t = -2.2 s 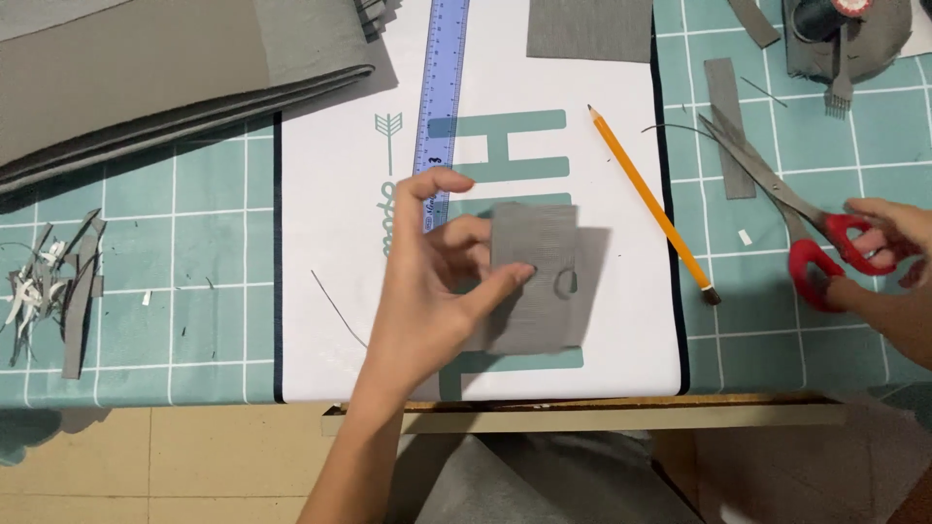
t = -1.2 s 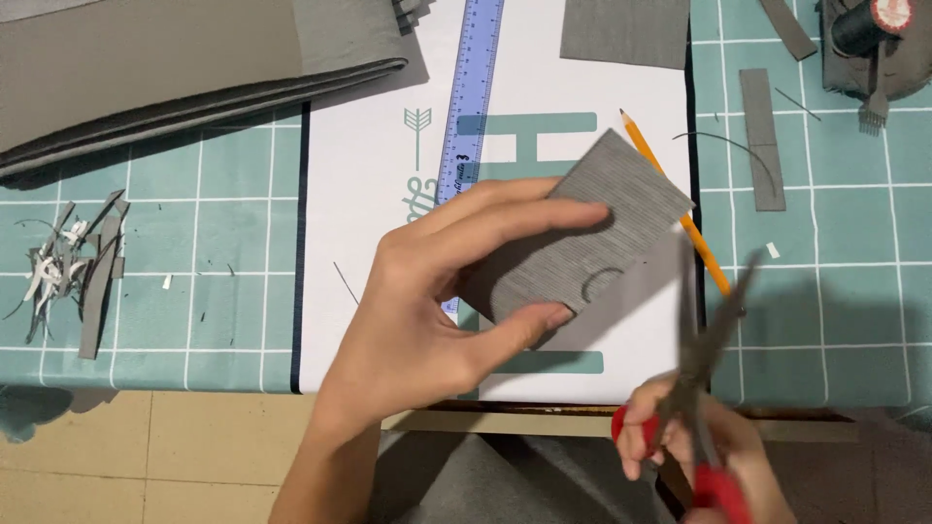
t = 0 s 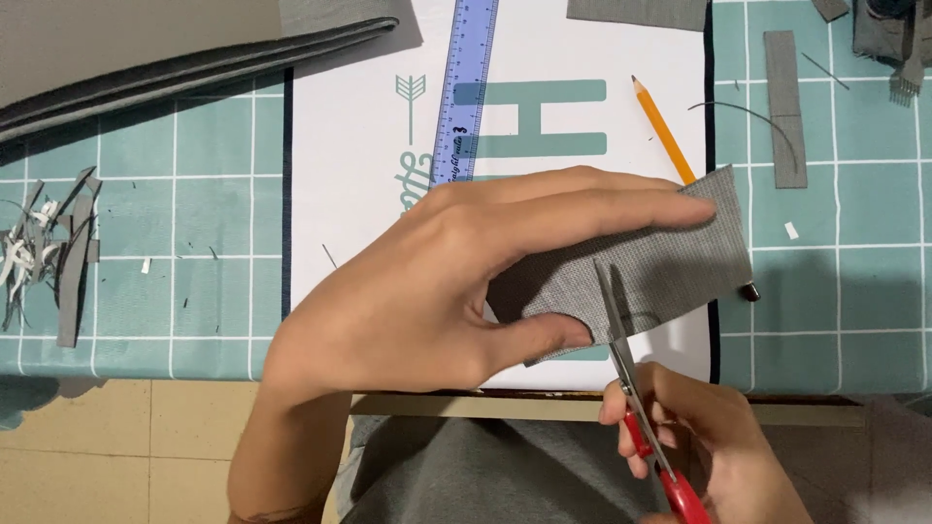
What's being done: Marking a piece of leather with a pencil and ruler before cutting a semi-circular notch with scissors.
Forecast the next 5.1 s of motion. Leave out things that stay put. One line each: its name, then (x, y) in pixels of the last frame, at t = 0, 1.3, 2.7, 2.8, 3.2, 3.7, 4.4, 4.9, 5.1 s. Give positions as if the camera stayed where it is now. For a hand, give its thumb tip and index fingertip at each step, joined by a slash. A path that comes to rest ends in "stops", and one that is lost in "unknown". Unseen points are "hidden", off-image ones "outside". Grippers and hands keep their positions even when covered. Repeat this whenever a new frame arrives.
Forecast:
grey rectangular leather piece: (626, 269) (628, 271) (608, 256) (603, 252) (610, 250) (606, 249) (610, 257) (604, 254) (594, 256)
red-handled scissors: (628, 381) (630, 391) (636, 374) (628, 369) (617, 362) (615, 364) (618, 366) (618, 367) (610, 366)
left hand: (566, 336)/(695, 212) (575, 347)/(709, 210) (610, 313)/(574, 86) (584, 290)/(551, 195) (581, 293)/(561, 293) (576, 296)/(564, 285) (584, 306)/(567, 312) (580, 305)/(548, 321) (583, 304)/(488, 333)
right hand: (628, 522)/(606, 427) (617, 431)/(600, 422) (619, 479)/(606, 426) (643, 483)/(602, 419) (596, 458)/(582, 395) (606, 350)/(588, 400) (599, 425)/(574, 412) (587, 375)/(576, 408) (578, 420)/(578, 417)

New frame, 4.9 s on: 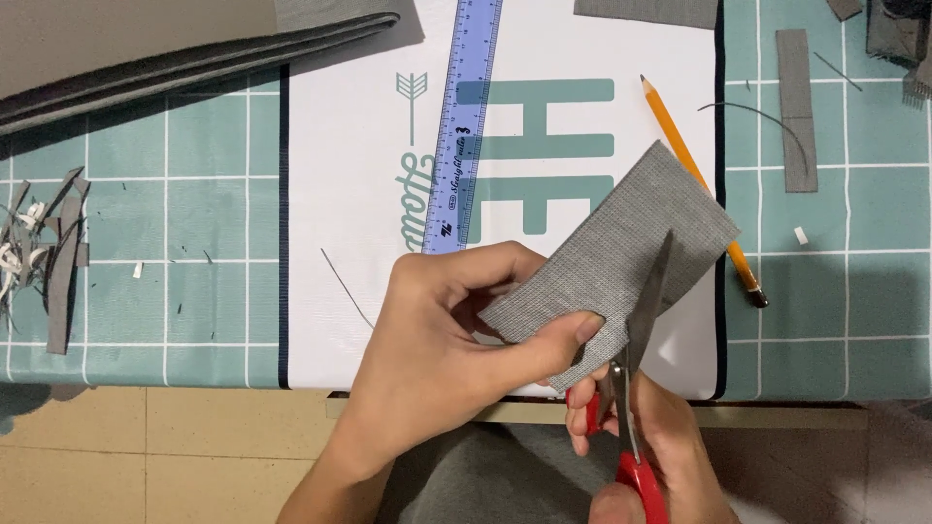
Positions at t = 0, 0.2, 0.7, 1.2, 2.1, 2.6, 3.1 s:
grey rectangular leather piece: (616, 266) (607, 269) (610, 269) (613, 268) (598, 296) (584, 323) (581, 326)
left hand: (591, 319)/(557, 336) (594, 319)/(495, 348) (594, 316)/(483, 350) (598, 322)/(481, 345) (609, 346)/(559, 388) (590, 320)/(471, 354) (587, 322)/(462, 354)
right hand: (589, 379)/(578, 412) (581, 427)/(581, 423) (590, 386)/(574, 417) (587, 417)/(572, 432) (592, 500)/(551, 389) (558, 419)/(576, 444) (578, 435)/(582, 446)

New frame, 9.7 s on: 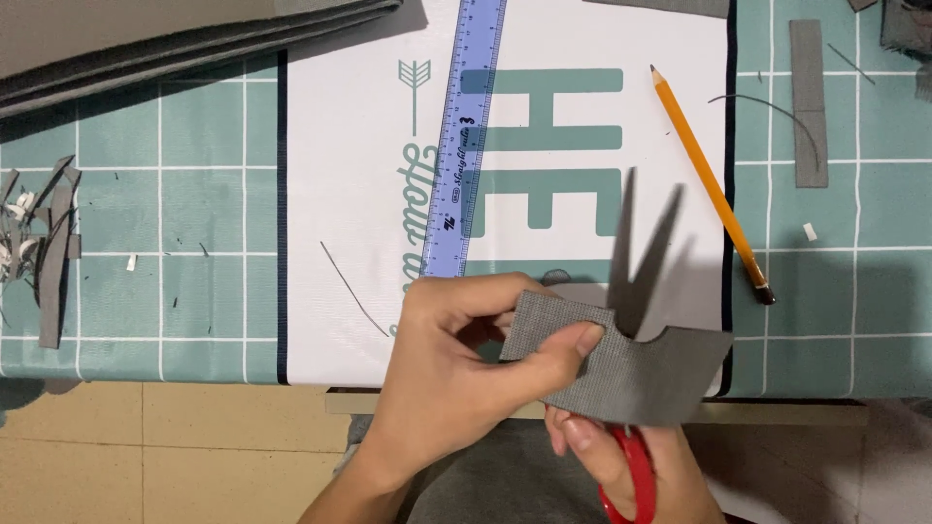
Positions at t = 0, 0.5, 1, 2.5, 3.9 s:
grey rectangular leather piece: (619, 367) (631, 301) (604, 271) (539, 300) (597, 296)
red-handled scissors: (623, 338) (794, 270) (831, 161) (779, 229) (628, 400)
left hand: (599, 327)/(567, 372) (561, 307)/(603, 317) (530, 269)/(541, 213) (477, 273)/(519, 239) (562, 354)/(606, 241)
right hand: (569, 418)/(560, 398) (727, 336)/(697, 279) (663, 244)/(700, 214) (756, 289)/(649, 283) (637, 519)/(602, 429)

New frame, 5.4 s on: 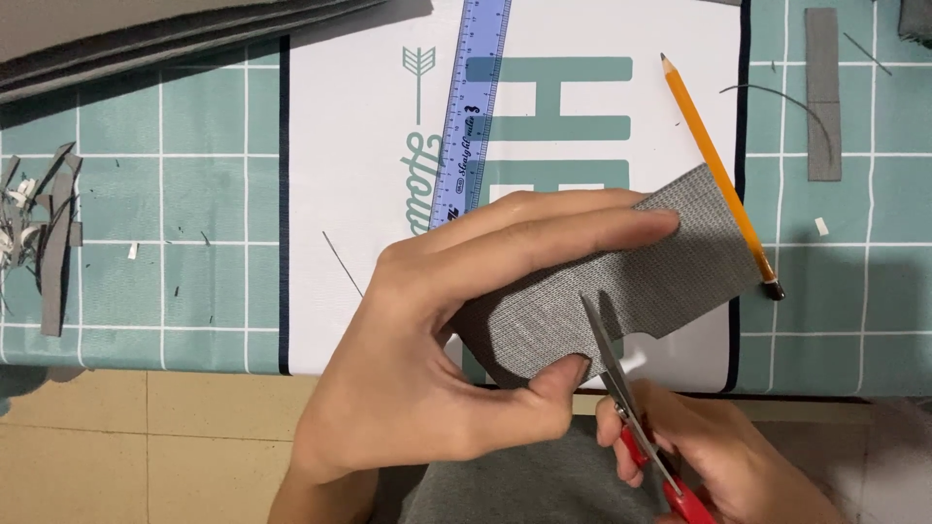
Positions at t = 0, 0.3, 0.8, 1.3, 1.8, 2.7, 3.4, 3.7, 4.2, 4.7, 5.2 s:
grey rectangular leather piece: (612, 284) (619, 281) (620, 285) (620, 272) (638, 264) (625, 248) (637, 254) (640, 261) (633, 262) (619, 265) (621, 270)
red-handled scissors: (625, 406) (624, 403) (626, 406) (628, 398) (628, 385) (629, 374) (630, 372) (633, 377) (636, 373) (628, 385) (625, 387)
left hand: (580, 357)/(648, 230) (592, 359)/(647, 228) (600, 357)/(651, 225) (614, 351)/(630, 186) (607, 320)/(568, 239) (608, 310)/(536, 215) (612, 319)/(570, 262) (617, 325)/(582, 281) (616, 328)/(588, 286) (609, 326)/(577, 297) (600, 328)/(571, 293)
right hand: (626, 514)/(606, 452) (640, 500)/(607, 457) (625, 501)/(607, 452) outside/(608, 446) (606, 504)/(594, 417) (599, 495)/(582, 414) (608, 437)/(570, 423) (553, 369)/(551, 409) (601, 490)/(567, 388) (602, 500)/(583, 430) (605, 485)/(584, 429)

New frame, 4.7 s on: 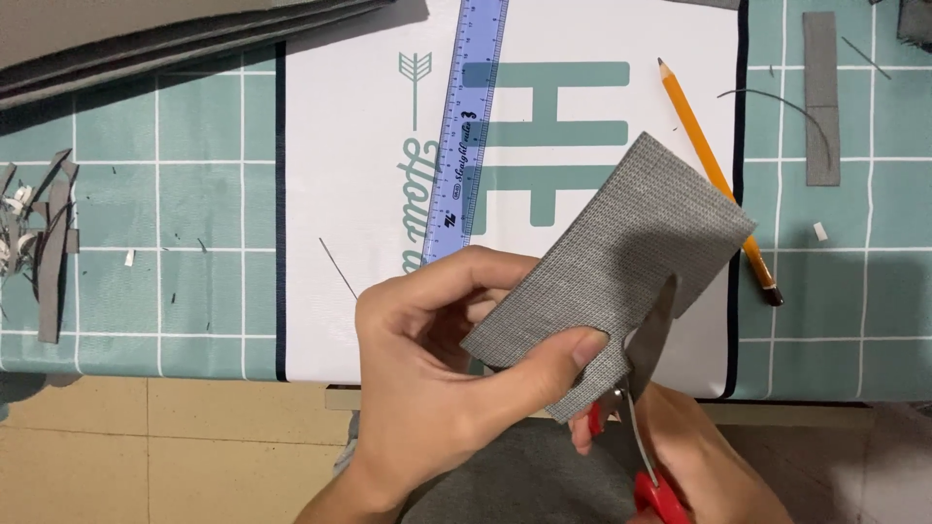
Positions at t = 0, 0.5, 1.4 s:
left hand: (602, 335)/(570, 306) (593, 337)/(564, 301) (612, 347)/(570, 332)
right hand: (599, 507)/(580, 435) (602, 491)/(581, 434) (608, 500)/(584, 461)

